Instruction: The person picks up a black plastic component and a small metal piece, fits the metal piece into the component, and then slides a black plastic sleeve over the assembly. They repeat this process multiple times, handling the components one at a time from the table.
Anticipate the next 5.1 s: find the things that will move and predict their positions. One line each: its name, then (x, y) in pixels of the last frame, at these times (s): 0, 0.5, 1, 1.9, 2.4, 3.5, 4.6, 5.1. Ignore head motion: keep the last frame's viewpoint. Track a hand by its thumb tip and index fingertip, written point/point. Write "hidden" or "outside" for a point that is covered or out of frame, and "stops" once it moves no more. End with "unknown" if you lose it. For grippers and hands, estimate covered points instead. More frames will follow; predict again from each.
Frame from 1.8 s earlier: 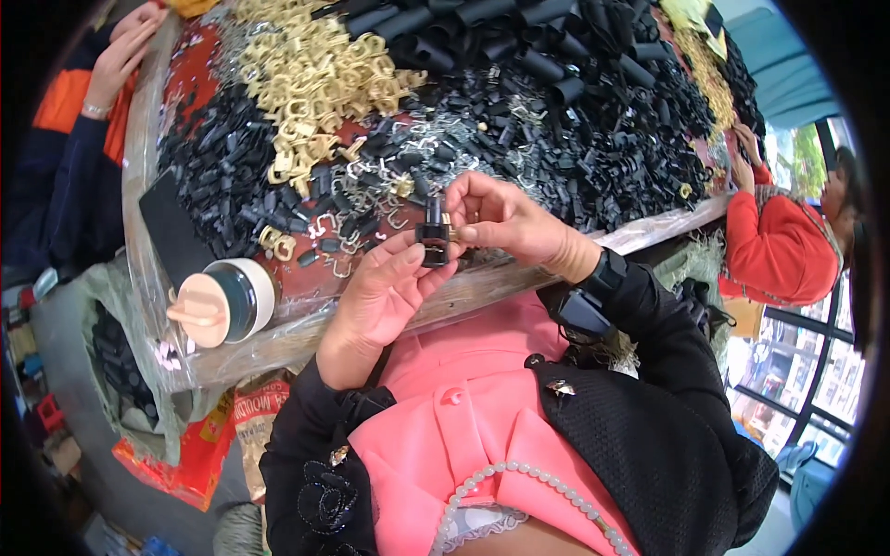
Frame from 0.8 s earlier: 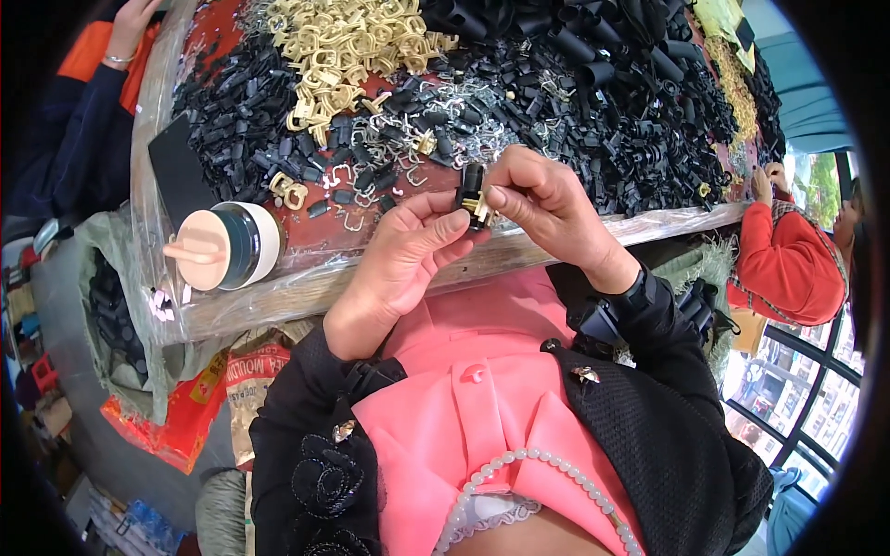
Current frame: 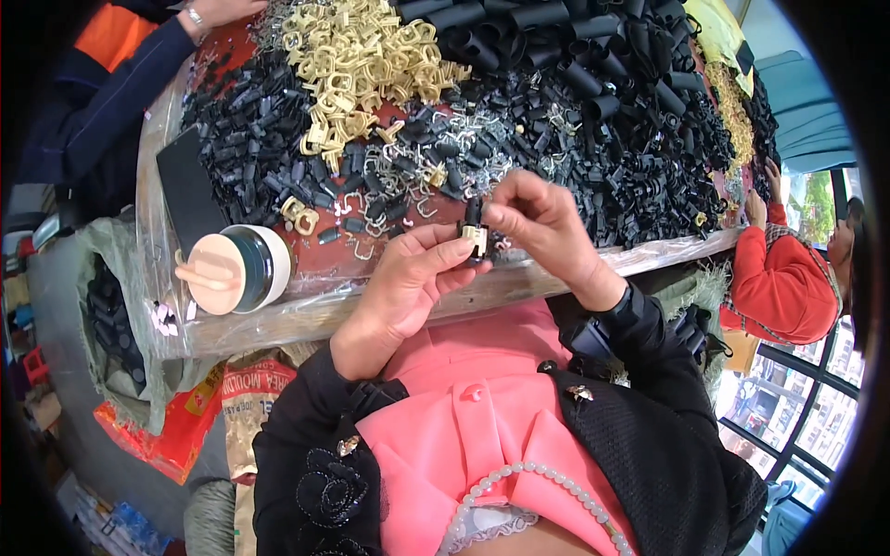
black plastic inner component: (474, 231) (446, 223) (458, 191) (451, 219) (442, 190) (436, 221) hidden hidden
gold metal buckle piece: (474, 240) (448, 233) (456, 208) (447, 224) (437, 203) hidden hidden hidden
black plastic sleeve: hidden hidden hidden (496, 50) (520, 118) (473, 223) (496, 253) (716, 254)
left hand: (460, 238)/(471, 233) (439, 234)/(450, 228) (443, 215)/(447, 201) (438, 220)/(453, 216) (421, 200)/(428, 188) (462, 241)/(421, 180) (463, 244)/(459, 200) (453, 249)/(451, 180)
right hand: (488, 207)/(500, 205) (485, 161)/(486, 149) (487, 197)/(474, 177) (493, 59)/(497, 34) (532, 111)/(523, 94) (496, 218)/(470, 197) (522, 230)/(465, 219) (744, 227)/(716, 217)

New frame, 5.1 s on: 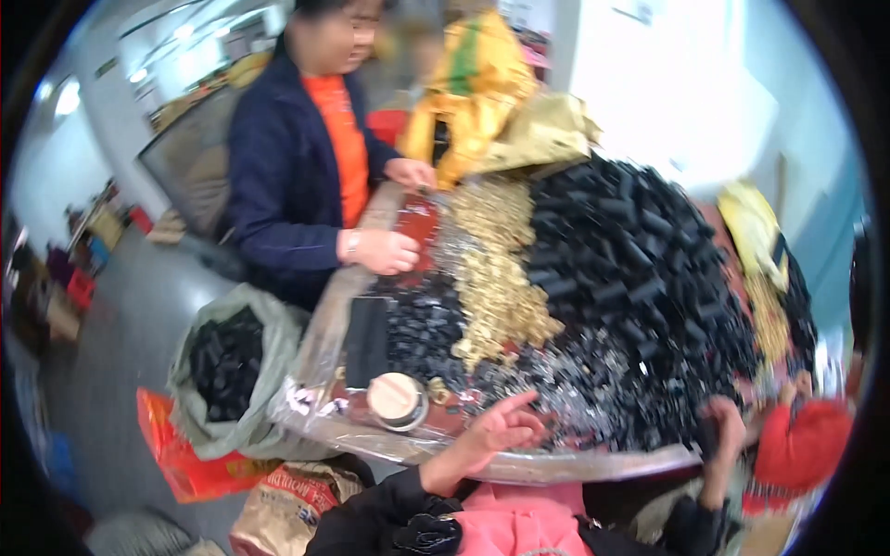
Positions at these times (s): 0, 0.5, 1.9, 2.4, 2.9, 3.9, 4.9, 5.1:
black plastic inner component: hidden hidden hidden (564, 405) (476, 425) (478, 421) (498, 416) (501, 416)
left hand: (531, 430)/(536, 395) (554, 439)/(558, 419) (530, 436)/(536, 422) (535, 422)/(543, 411) (496, 436)/(493, 429) (498, 424)/(498, 416) (517, 420)/(515, 415) (520, 419)/(518, 414)
right hand: (728, 410)/(710, 411) (704, 517)/(707, 514) (669, 350)/(673, 339) (577, 417)/(574, 394) (540, 428)/(537, 417) (526, 412)/(529, 407) (529, 430)/(530, 422) (531, 430)/(532, 423)

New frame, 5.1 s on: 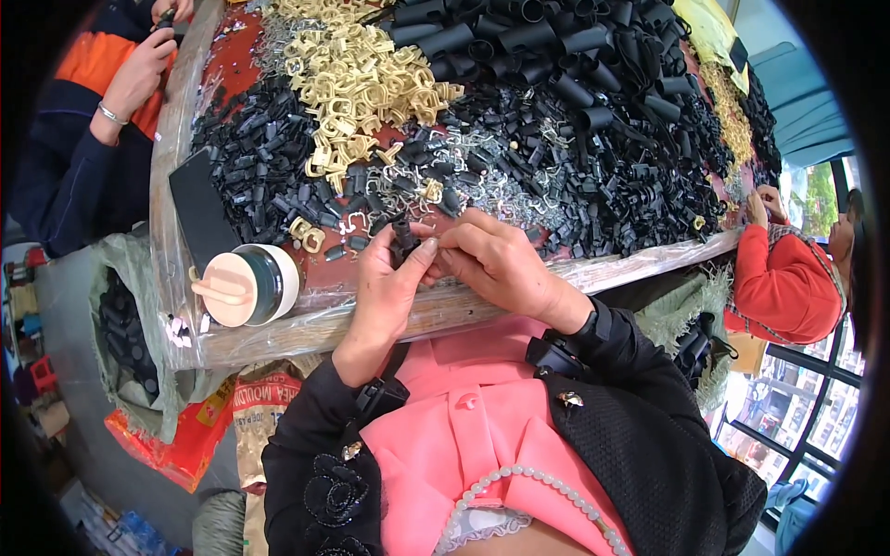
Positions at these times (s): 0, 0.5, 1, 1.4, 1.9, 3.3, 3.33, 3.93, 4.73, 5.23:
black plastic inner component: (403, 243) (409, 236) (414, 235) (442, 244) (447, 233) (407, 202) (407, 200) (405, 203) (402, 209) (393, 222)
silver wire clip: hidden hidden hidden hidden hidden (431, 181) (430, 182) (432, 197) (435, 222) (435, 218)
left hand: (432, 242)/(429, 233) (438, 243)/(435, 239) (430, 238)/(435, 228) (426, 245)/(442, 230) (437, 241)/(450, 235) (397, 216)/(408, 203) (396, 216)/(407, 203) (356, 221)/(377, 206) (382, 221)/(399, 206) (371, 231)/(393, 216)
right hand: (452, 256)/(450, 246) (456, 260)/(456, 252) (461, 246)/(461, 238) (464, 256)/(460, 245) (461, 252)/(461, 245) (431, 172)/(432, 185) (431, 172)/(433, 186) (403, 209)/(417, 209) (438, 205)/(441, 212) (446, 214)/(447, 219)

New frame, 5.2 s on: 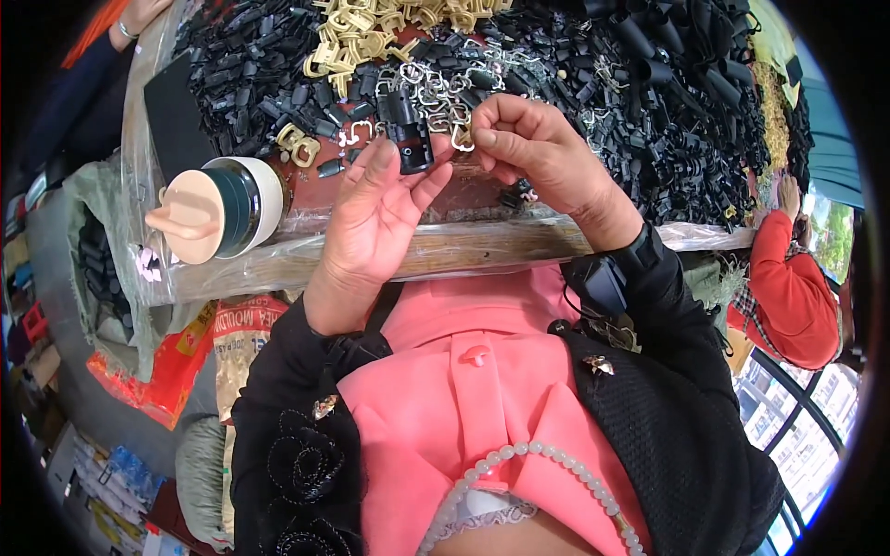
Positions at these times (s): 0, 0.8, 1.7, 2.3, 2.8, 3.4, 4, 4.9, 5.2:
black plastic inner component: (409, 135) (430, 157) (445, 167) (414, 138) (418, 131) (424, 127) (453, 139) (466, 184) (459, 176)
silver wire clip: (463, 138) (461, 174) hidden hidden hidden hidden hidden hidden hidden
gold metal buckle piece: hidden hidden hidden hidden hidden (467, 140) (501, 129) (472, 179) (460, 159)
left hand: (381, 144)/(409, 128) (405, 168)/(435, 154) (423, 183)/(446, 170) (395, 159)/(419, 144) (402, 135)/(417, 121) (403, 145)/(423, 133) (426, 146)/(449, 131) (444, 176)/(466, 174) (433, 163)/(455, 165)
right hand: (477, 134)/(478, 140) (472, 164)/(475, 165) (458, 193)/(470, 180) (424, 56)/(427, 49) (456, 133)/(472, 125) (447, 156)/(460, 133) (520, 122)/(503, 104) (479, 168)/(469, 162) (468, 151)/(475, 151)

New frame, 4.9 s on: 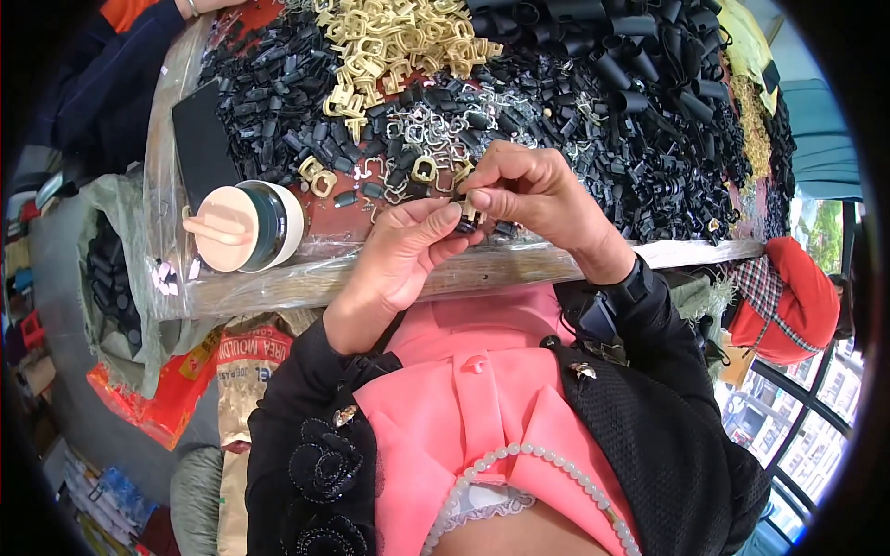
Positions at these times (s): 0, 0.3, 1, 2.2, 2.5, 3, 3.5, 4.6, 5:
black plastic inner component: (466, 213) (460, 206) (460, 196) (464, 189) (469, 189) (480, 179) (487, 183) (475, 179) (485, 176)
gold metal buckle piece: (471, 207) (460, 191) (460, 198) (464, 181) (459, 177) hidden hidden (460, 176) (467, 187)
black plastic sleeve: (613, 71) (613, 71) (613, 71) (613, 71) (613, 71) (613, 71) (613, 71) (609, 82) (548, 174)
left hand: (447, 205)/(466, 204) (437, 194)/(456, 197) (443, 193)/(460, 194) (445, 183)/(458, 174) (450, 182)/(466, 176) (459, 172)/(481, 178) (467, 176)/(484, 173) (458, 184)/(462, 170) (459, 177)/(470, 164)
right hand: (477, 197)/(468, 192) (467, 182)/(473, 183) (471, 169)/(483, 175) (486, 182)/(489, 185) (476, 187)/(482, 169) (481, 184)/(486, 160) (486, 201)/(494, 166) (607, 92)/(625, 76) (557, 184)/(566, 148)

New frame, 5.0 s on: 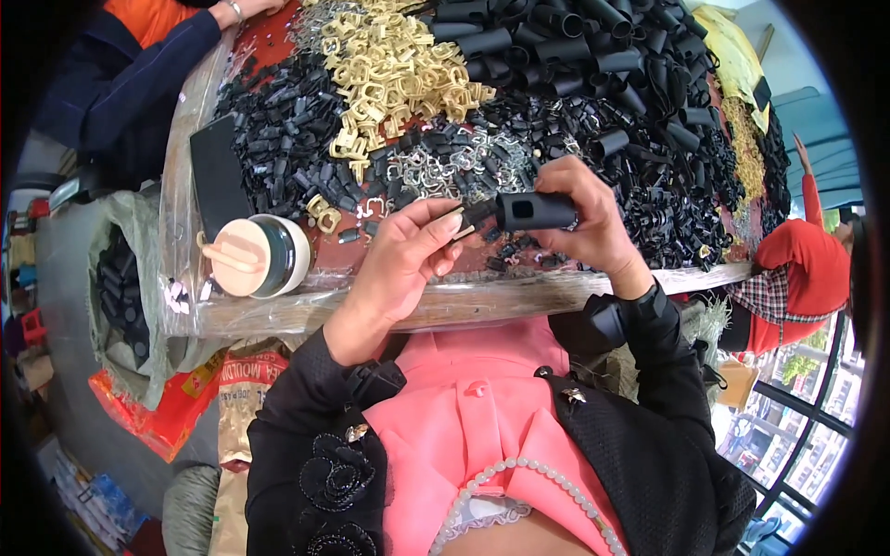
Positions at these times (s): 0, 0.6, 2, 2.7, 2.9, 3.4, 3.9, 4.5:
black plastic inner component: (476, 215) (461, 239) (450, 233) (455, 227) (449, 228) (459, 217) (468, 206) hidden
black plastic sleeve: (535, 211) (516, 231) (488, 235) (494, 248) (491, 253) (491, 246) (488, 233) (463, 291)
left hand: (451, 216)/(463, 204) (460, 241)/(467, 229) (451, 227)/(454, 213) (476, 255)/(433, 163) (472, 254)/(436, 170) (474, 250)/(465, 193) (476, 231)/(450, 176) (472, 246)/(497, 212)
right hand: (543, 221)/(550, 187) (522, 251)/(510, 212) (497, 256)/(497, 215) (510, 293)/(468, 178) (514, 328)/(441, 198) (473, 294)/(466, 216) (475, 271)/(483, 189) (467, 313)/(457, 268)

